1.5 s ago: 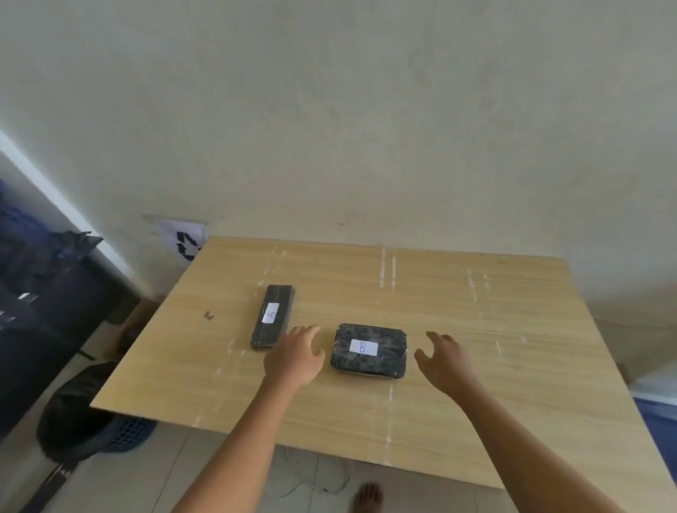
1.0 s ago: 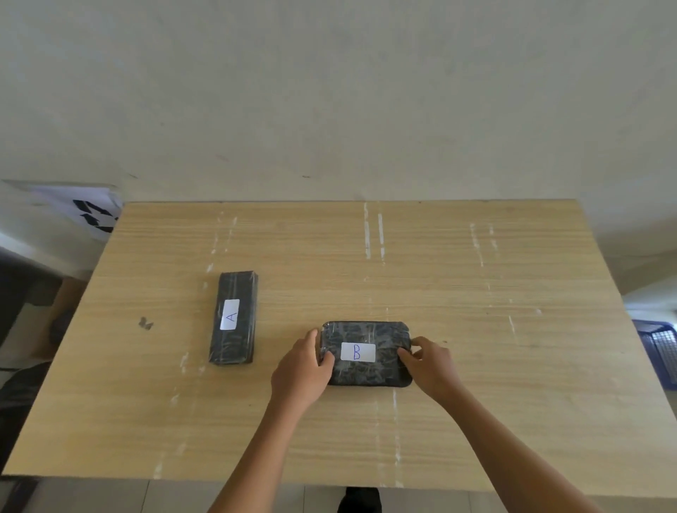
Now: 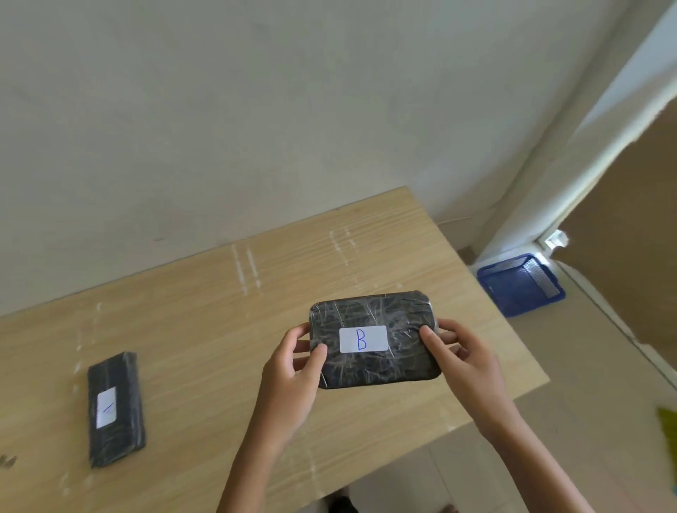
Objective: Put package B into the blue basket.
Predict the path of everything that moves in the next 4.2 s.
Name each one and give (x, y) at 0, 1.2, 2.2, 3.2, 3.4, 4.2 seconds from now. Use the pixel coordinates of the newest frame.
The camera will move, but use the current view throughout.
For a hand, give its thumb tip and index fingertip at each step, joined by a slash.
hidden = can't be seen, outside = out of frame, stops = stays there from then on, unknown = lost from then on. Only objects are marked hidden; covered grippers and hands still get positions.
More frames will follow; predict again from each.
black wrapped package labeled B: (374, 340) outside (620, 241) (521, 291) (525, 287) (606, 234)
left hand: (322, 343)/(322, 325) outside (603, 239)/(588, 237) (511, 302)/(498, 292) (516, 294)/(501, 284) (594, 237)/(577, 223)
right hand: (424, 331)/(422, 325) outside (641, 235)/(634, 238) (534, 287)/(531, 282) (538, 282)/(534, 276) (623, 229)/(609, 220)

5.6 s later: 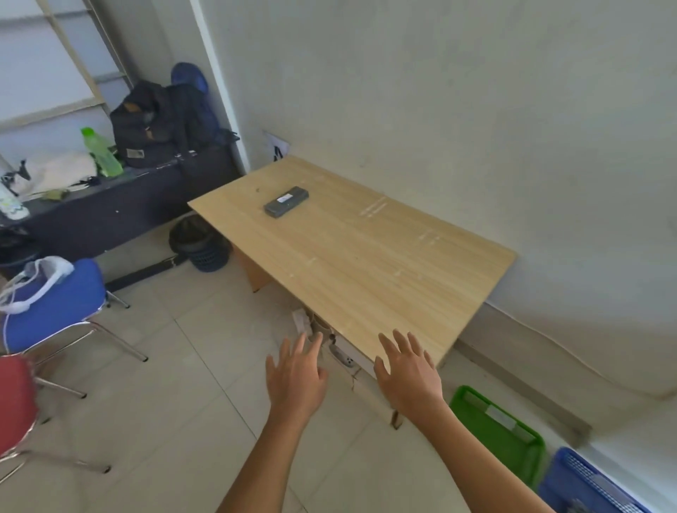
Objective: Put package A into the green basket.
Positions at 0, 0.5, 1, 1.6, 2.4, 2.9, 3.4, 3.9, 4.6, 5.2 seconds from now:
long black package labeled A: (286, 201) (286, 201) (286, 201) (284, 198) (283, 214) (299, 211) (346, 238) (426, 328) (560, 380) (559, 416)
left hand: (322, 361)/(318, 329) (278, 258)/(279, 237) (259, 212)/(259, 200) (276, 201)/(268, 198) (260, 205)/(266, 200) (282, 200)/(277, 193) (324, 217)/(325, 202) (398, 297)/(405, 271) (537, 353)/(526, 325) (546, 398)/(525, 370)
right hand: (378, 356)/(382, 330) (323, 253)/(328, 242) (294, 206)/(298, 199) (291, 219)/(295, 216) (300, 207)/(308, 209) (310, 206)/(320, 201) (353, 242)/(369, 232) (440, 351)/(467, 344) (608, 407)/(631, 400) (606, 438)/(619, 436)

